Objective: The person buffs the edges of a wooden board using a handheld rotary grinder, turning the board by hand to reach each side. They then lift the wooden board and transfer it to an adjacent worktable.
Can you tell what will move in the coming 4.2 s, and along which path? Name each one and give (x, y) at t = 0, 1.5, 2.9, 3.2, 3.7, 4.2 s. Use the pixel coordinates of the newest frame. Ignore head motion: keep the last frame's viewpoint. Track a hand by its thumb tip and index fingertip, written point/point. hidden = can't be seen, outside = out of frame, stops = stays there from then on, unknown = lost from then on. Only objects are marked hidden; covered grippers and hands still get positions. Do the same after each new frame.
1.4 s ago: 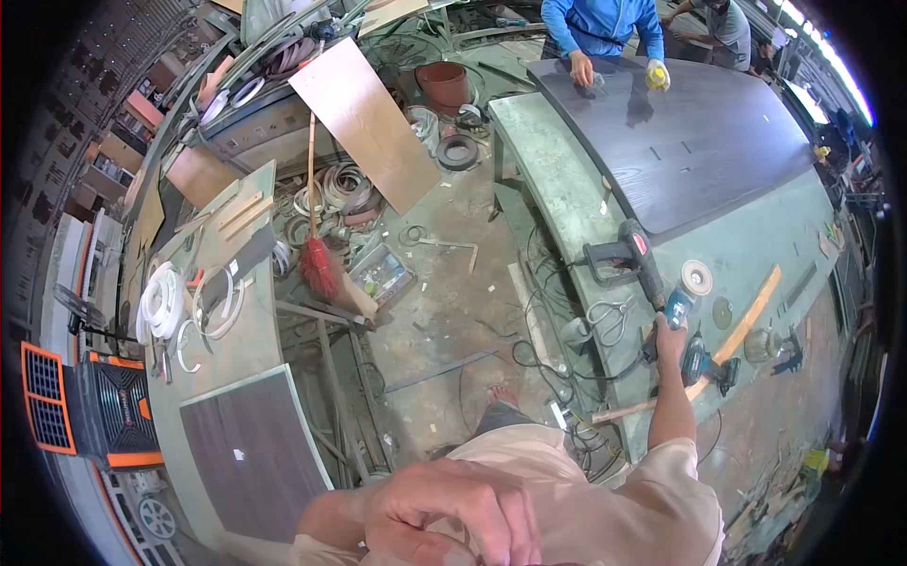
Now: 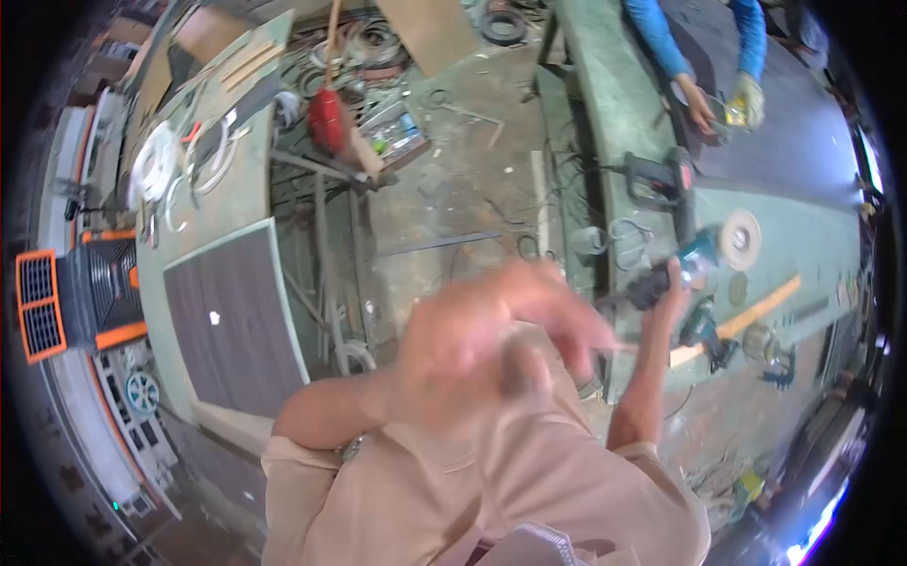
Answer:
blue angle grinder with buffing disc: (694, 260) (345, 381) (333, 418) (344, 428) (329, 395) (345, 438)
left hand: (547, 356)/(592, 327) (398, 433)/(377, 395) (407, 480)/(407, 473) (405, 478)/(405, 470) (420, 479)/(423, 473) (417, 479)/(420, 473)
right hand: (676, 261)/(679, 257) (310, 364)/(316, 348) (341, 430)/(321, 403) (354, 434)/(330, 413) (336, 407)/(318, 380) (354, 446)/(332, 423)

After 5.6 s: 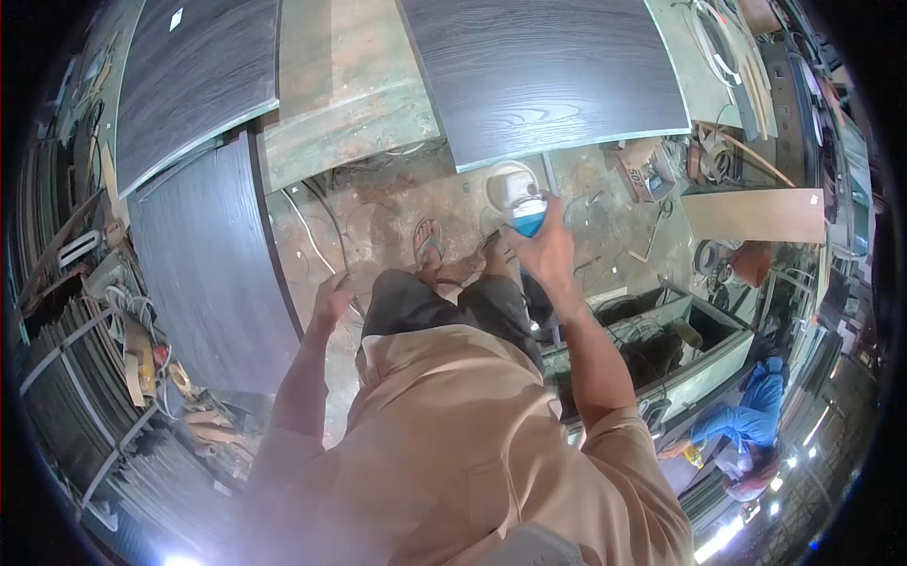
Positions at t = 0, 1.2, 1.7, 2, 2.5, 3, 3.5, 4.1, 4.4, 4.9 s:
blue angle grinder with buffing disc: (526, 214) (585, 193) (648, 186) (635, 180) (673, 176) (702, 170) (699, 168) (698, 168) (720, 176) (688, 267)
left hand: (349, 280)/(352, 272) (455, 177)/(457, 177) (455, 178)/(459, 176) (450, 176)/(456, 175) (439, 177)/(446, 178) (449, 176)/(445, 177) (451, 175)/(440, 174) (447, 176)/(438, 173) (438, 182)/(430, 180) (629, 297)/(660, 268)
right hand: (510, 227)/(544, 193) (581, 209)/(600, 176) (637, 194)/(659, 173) (629, 195)/(647, 165) (670, 183)/(685, 165) (694, 177)/(707, 165) (694, 178)/(704, 163) (694, 179)/(704, 162) (712, 178)/(725, 172) (702, 253)/(695, 250)

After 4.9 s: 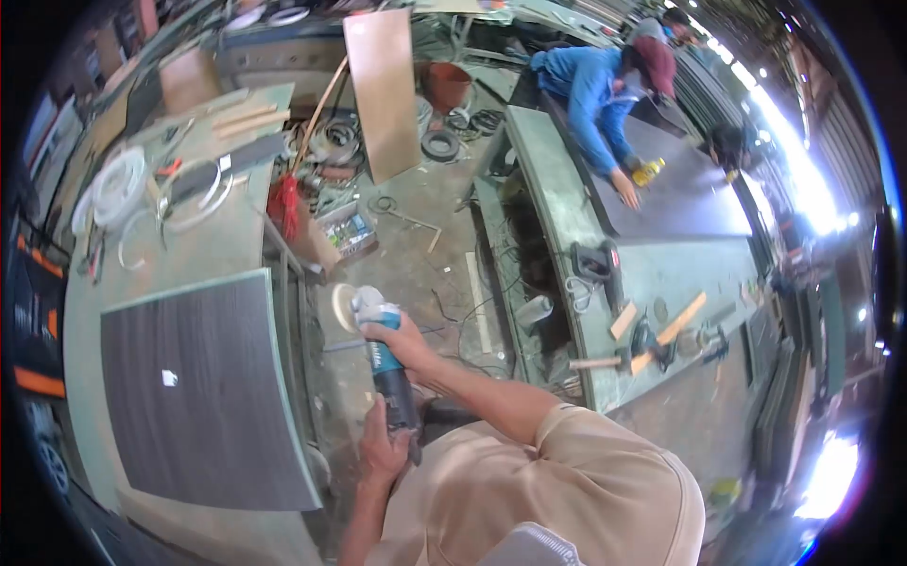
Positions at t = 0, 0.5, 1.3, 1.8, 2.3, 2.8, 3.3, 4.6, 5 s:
blue angle grinder with buffing disc: (381, 344) (463, 368) (474, 327) (458, 328) (521, 303) (596, 323) (634, 334) (631, 315) (631, 314)
black heat gun with red label: (601, 267) (601, 267) (601, 267) (601, 267) (601, 267) (601, 267) (601, 268) (641, 289) (641, 289)
left hand: (406, 428)/(378, 397) (440, 440)/(444, 415) (483, 381)/(469, 368) (471, 385)/(460, 373) (519, 359)/(504, 341) (565, 349)/(566, 314) (583, 270)/(586, 248) (585, 287)/(588, 279) (581, 310)/(582, 307)
right hand: (365, 329)/(370, 315) (466, 345)/(462, 332) (574, 276)/(579, 275) (577, 274)/(585, 273) (519, 337)/(506, 339) (575, 317)/(568, 324) (620, 330)/(615, 336) (621, 317)/(619, 321) (621, 316)/(619, 322)

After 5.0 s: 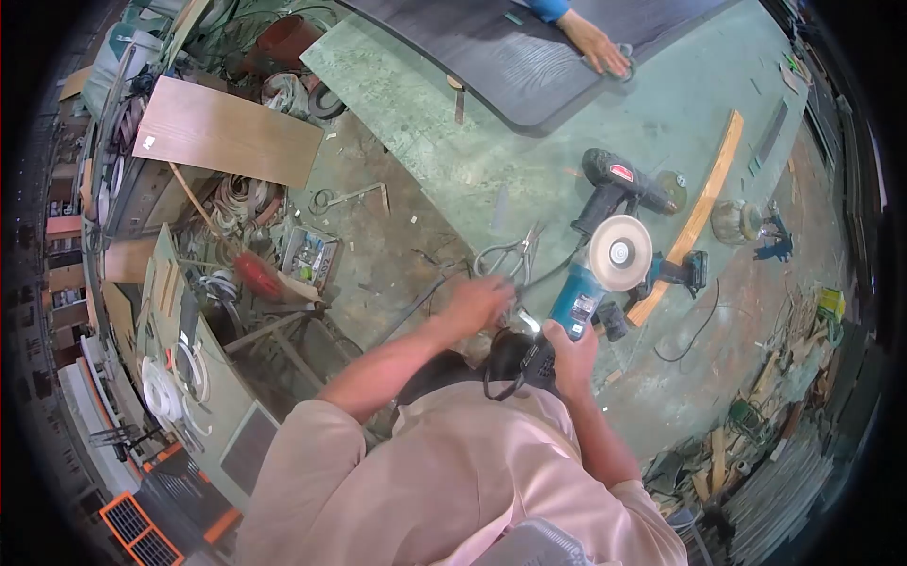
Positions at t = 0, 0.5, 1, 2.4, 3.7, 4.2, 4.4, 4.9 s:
blue angle grinder with buffing disc: (577, 301) (581, 305) (586, 308) (583, 308) (544, 237) (540, 246) (538, 262) (538, 262)
large metal scissors: (510, 258) (522, 259) (524, 260) (514, 260) (436, 235) (407, 285) (411, 306) (429, 347)
small flat metal scraper blade: (502, 207) (502, 207) (502, 207) (529, 240) hidden hidden hidden hidden
left hand: (505, 306)/(507, 297) (513, 282)/(512, 244) (535, 261)/(530, 240) (537, 272)/(539, 260) (414, 209)/(413, 207) (382, 264)/(383, 261) (385, 286)/(388, 281) (379, 371)/(385, 356)
right hand: (550, 323)/(558, 321) (554, 325)/(558, 321) (556, 333)/(562, 328) (558, 327)/(566, 318) (528, 259)/(552, 252) (528, 264)/(555, 252) (462, 286)/(480, 264) (418, 342)/(429, 347)

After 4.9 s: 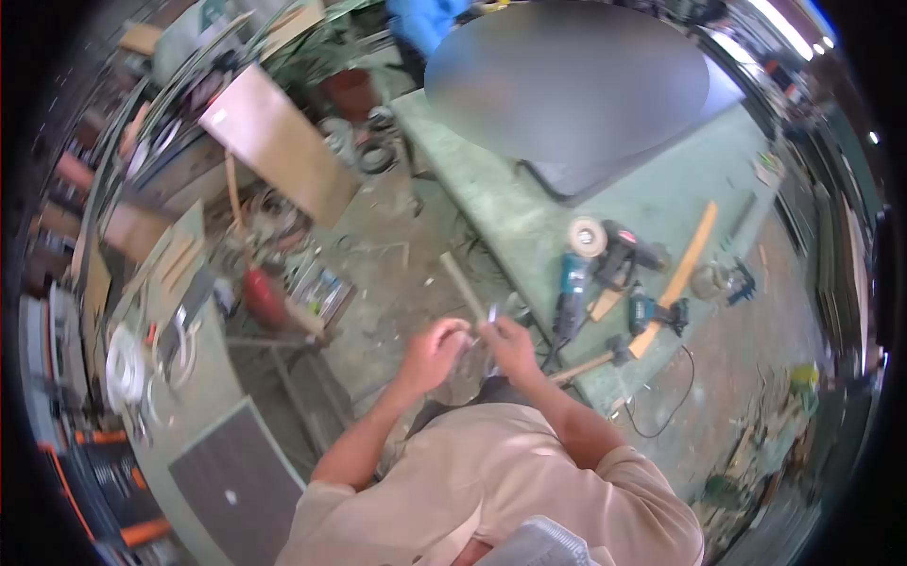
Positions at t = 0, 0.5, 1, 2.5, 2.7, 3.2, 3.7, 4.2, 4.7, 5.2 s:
dark wood-grain square board: (238, 488) (238, 488) (238, 488) (238, 488) (273, 541) (255, 541) (244, 521) (235, 537) outside outside
large metal scissors: (489, 333) (508, 393) (527, 276) hidden hidden hidden hidden hidden hidden hidden
small flat metal scraper blade: hidden (315, 330) (372, 481) hidden (395, 363) (335, 399) hidden hidden hidden hidden
left hand: (455, 334)/(460, 325) (328, 345)/(312, 324) (379, 480)/(379, 480) (380, 546)/(377, 547) (386, 542)/(382, 546) (360, 556)/(363, 549) (362, 559)/(365, 551) outside outside unknown
right hand: (482, 326)/(485, 337) (515, 366)/(517, 376) (516, 252)/(530, 247) (413, 352)/(416, 335) (383, 387)/(383, 371) (324, 420)/(324, 406) (242, 401)/(245, 392) (246, 423)/(252, 409) (307, 502)/(323, 492) (244, 554)/(247, 538)

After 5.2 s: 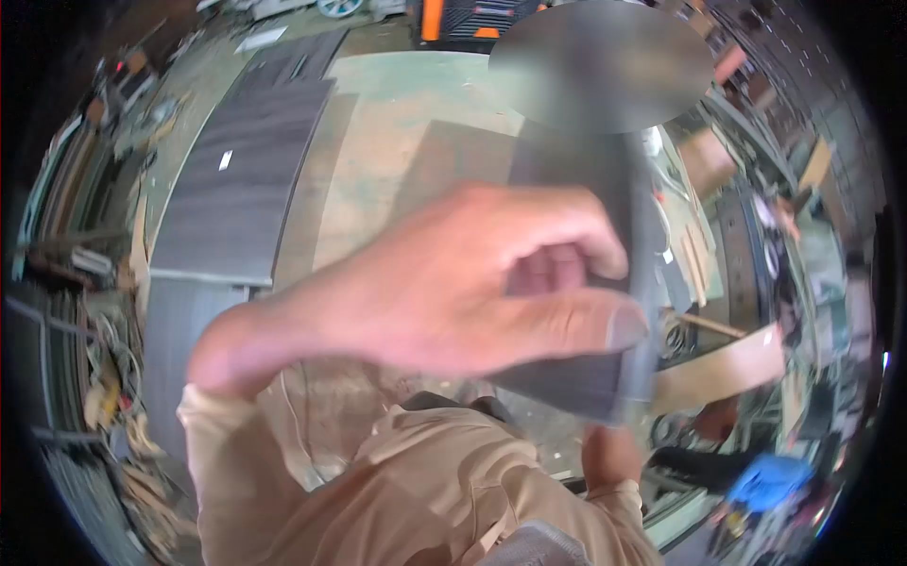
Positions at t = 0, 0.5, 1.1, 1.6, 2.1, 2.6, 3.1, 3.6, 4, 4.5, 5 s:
dark wood-grain square board: (588, 241) (615, 265) (588, 282) (523, 257) (478, 259) (498, 266) (501, 273) stops
small flat metal scraper blade: hidden hidden hidden hidden hidden hidden (547, 485) (522, 534) hidden hidden hidden
left hand: (608, 329)/(593, 267) (473, 330)/(468, 339) (448, 293)/(442, 304) (379, 307)/(381, 323) (349, 325)/(341, 326) (443, 356)/(448, 325) (474, 394)/(504, 369) (479, 372)/(505, 357) (467, 376)/(496, 361) (447, 395)/(458, 365) (550, 479)/(556, 461)
right hand: (515, 291)/(515, 290) (755, 287)/(745, 285) (703, 336)/(694, 346) (645, 309)/(636, 319) (593, 285)/(594, 294) (606, 326)/(608, 324) (549, 480)/(548, 482) (524, 529)/(524, 530) outside outside outside

